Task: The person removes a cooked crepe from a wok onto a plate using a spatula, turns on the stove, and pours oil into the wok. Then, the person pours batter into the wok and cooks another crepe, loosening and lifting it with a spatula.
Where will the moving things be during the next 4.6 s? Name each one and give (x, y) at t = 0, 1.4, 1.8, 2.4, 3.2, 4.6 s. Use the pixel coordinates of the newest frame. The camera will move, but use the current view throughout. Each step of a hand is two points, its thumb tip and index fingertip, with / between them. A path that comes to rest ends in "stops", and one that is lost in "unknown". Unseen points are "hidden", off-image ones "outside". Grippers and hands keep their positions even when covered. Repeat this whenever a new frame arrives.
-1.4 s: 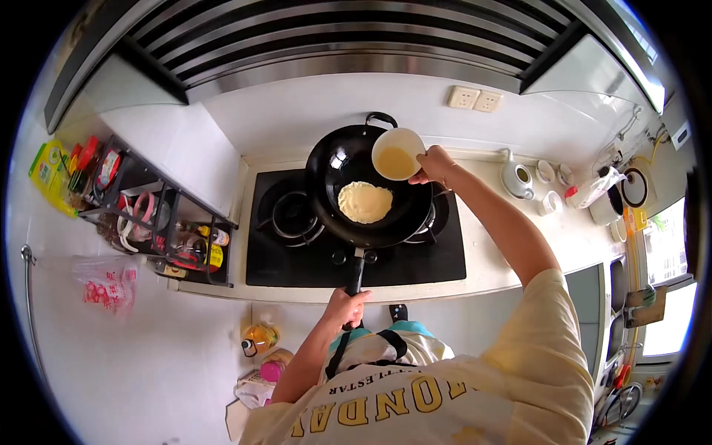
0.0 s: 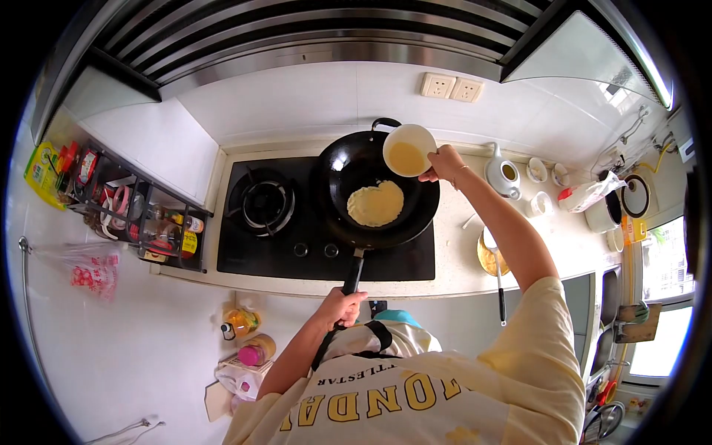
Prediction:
white batter bowl: (409, 150) (396, 152) (392, 160) (379, 161) (374, 155) (395, 158)
right hand: (430, 156)/(428, 165) (416, 155)/(416, 161) (410, 163)/(412, 169) (397, 164)/(399, 171) (392, 156)/(395, 164) (415, 167)/(410, 174)

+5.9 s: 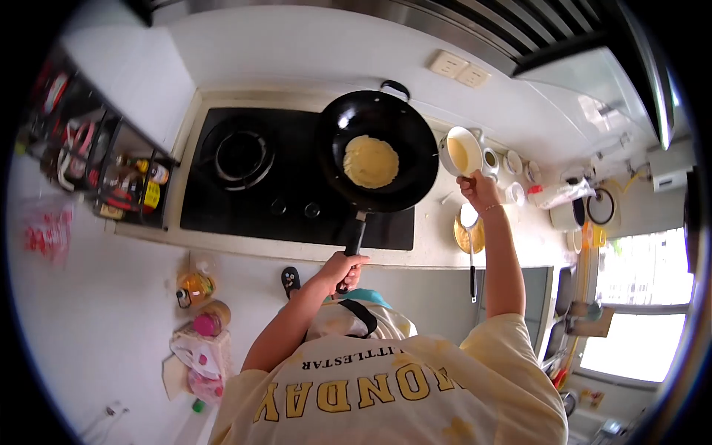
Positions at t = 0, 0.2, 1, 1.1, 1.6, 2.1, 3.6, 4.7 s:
black wok: (376, 151) (386, 151) (391, 152) (390, 151) (388, 151) (391, 150) (393, 144) (394, 145)
white batter bowl: (462, 152) (471, 189) (439, 218) stops
pale yellow crepe: (370, 161) (381, 162) (391, 162) (390, 162) (386, 161) (392, 159) (389, 149) (391, 151)
left hand: (368, 258)/(349, 269) (367, 258)/(349, 271) (369, 258)/(358, 261) (368, 260)/(357, 264) (336, 250)/(326, 247) (235, 269)/(230, 268) (221, 327)/(213, 334) (230, 329)/(216, 333)
right hand: (471, 174)/(462, 173) (477, 207)/(468, 208) (441, 233)/(433, 233) (443, 231)/(433, 232) (349, 245)/(338, 251) (360, 244)/(368, 260) (379, 244)/(385, 253) (380, 239)/(385, 251)

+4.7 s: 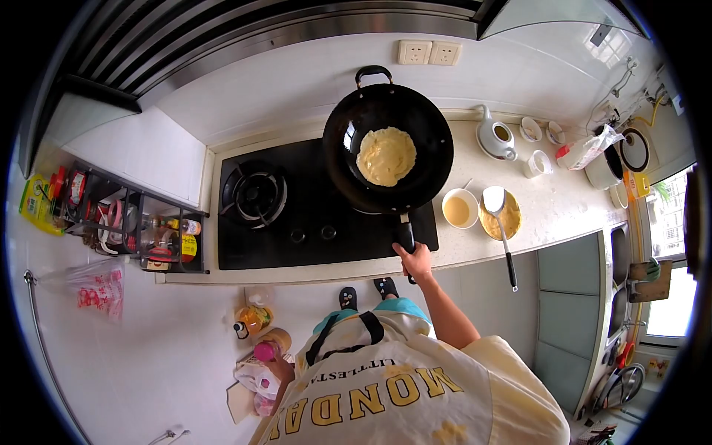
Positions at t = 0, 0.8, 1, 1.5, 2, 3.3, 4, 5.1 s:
black wok: (387, 149) (382, 151) (379, 152) (369, 155) (364, 157) stops
pale yellow crepe: (386, 156) (379, 159) (377, 161) (367, 166) (362, 168) (355, 171) stops
left hand: (275, 351)/(264, 357) (275, 359)/(272, 366) (275, 356)/(271, 363) (277, 355)/(273, 363) (278, 356)/(273, 364) (281, 359)/(279, 366) (281, 360)/(280, 367) (323, 272)/(327, 282)
right hand: (396, 246)/(404, 257) (406, 253)/(410, 259) (407, 253)/(411, 259) (406, 256)/(412, 262) (404, 255)/(412, 260) (401, 256)/(410, 261) (405, 256)/(414, 261) (406, 255)/(419, 264)

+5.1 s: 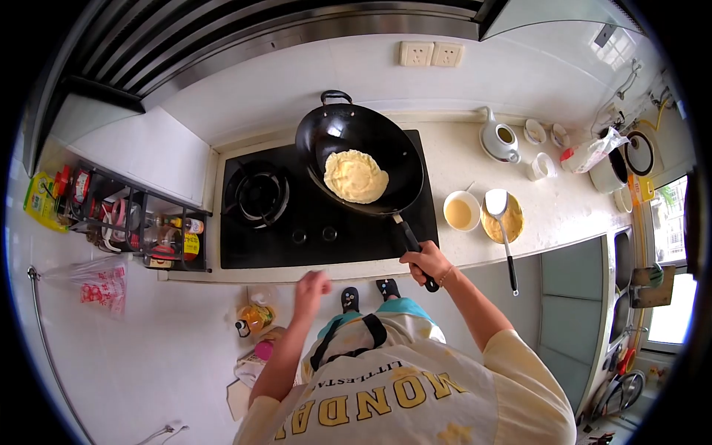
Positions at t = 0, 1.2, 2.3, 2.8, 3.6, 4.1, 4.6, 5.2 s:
left hand: (320, 273)/(324, 283) (403, 247)/(396, 263) (393, 240)/(411, 249) (392, 243)/(408, 253) (378, 254)/(406, 262) (372, 259)/(400, 263) stops
right hand: (403, 258)/(415, 268) (389, 258)/(395, 273) (384, 247)/(384, 267) (378, 249)/(378, 269) (370, 259)/(372, 274) (368, 264)/(375, 274) (368, 266)/(377, 271) (367, 269)/(375, 277)

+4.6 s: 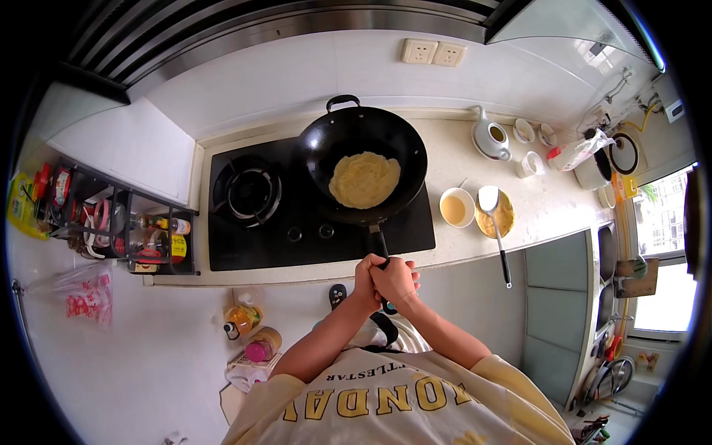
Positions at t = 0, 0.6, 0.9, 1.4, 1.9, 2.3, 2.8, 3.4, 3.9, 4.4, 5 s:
black wok: (363, 164) (363, 165) (363, 164) (371, 157) (380, 156) (383, 154) (374, 155) (371, 148) stops
metal spatula with black handle: (497, 235) (497, 235) (497, 235) (497, 235) (498, 230) (507, 227) (510, 168) (455, 186) (432, 170) (435, 165) (412, 191)
pale yellow crepe: (364, 180) (362, 180) (362, 178) (375, 170) (384, 169) (387, 168) (378, 168) (367, 156) (363, 157) stops
left hand: (382, 259)/(410, 265) (381, 260)/(408, 264) (381, 265)/(406, 269) (381, 257)/(394, 254) (386, 254)/(397, 264) (389, 251)/(395, 264) (384, 253)/(379, 270) (373, 246)/(364, 257) stops
right hand: (375, 264)/(383, 269) (374, 268)/(381, 275) (373, 266)/(379, 272) (371, 262)/(382, 257) (505, 259)/(514, 260) (511, 256)/(512, 269) (524, 208)/(525, 207) (485, 194)/(485, 192) (450, 169)/(449, 167) (453, 165)/(453, 165) (433, 192)/(433, 194)

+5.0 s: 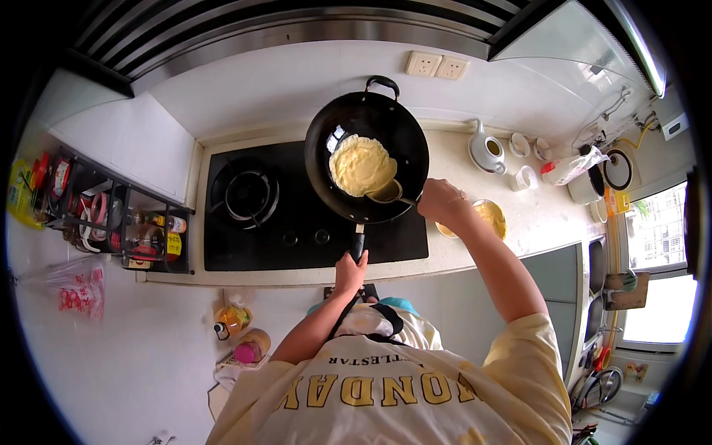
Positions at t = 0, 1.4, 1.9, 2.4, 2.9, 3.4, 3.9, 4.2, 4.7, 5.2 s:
metal spatula with black handle: (409, 201) (391, 219) (387, 206) (392, 208) (392, 198) (389, 194) (394, 206) (397, 205) (422, 173) (421, 169)
pale yellow crepe: (362, 166) (364, 172) (362, 164) (364, 166) (359, 162) (363, 169) (363, 180) stops
right hand: (430, 204)/(431, 206) (411, 235)/(410, 237) (395, 226)/(404, 233) (400, 228)/(409, 231) (405, 212)/(415, 214) (408, 197)/(418, 201) (415, 203)/(419, 204) (416, 200)/(428, 197) (442, 167)/(444, 162) (439, 164)/(439, 163)

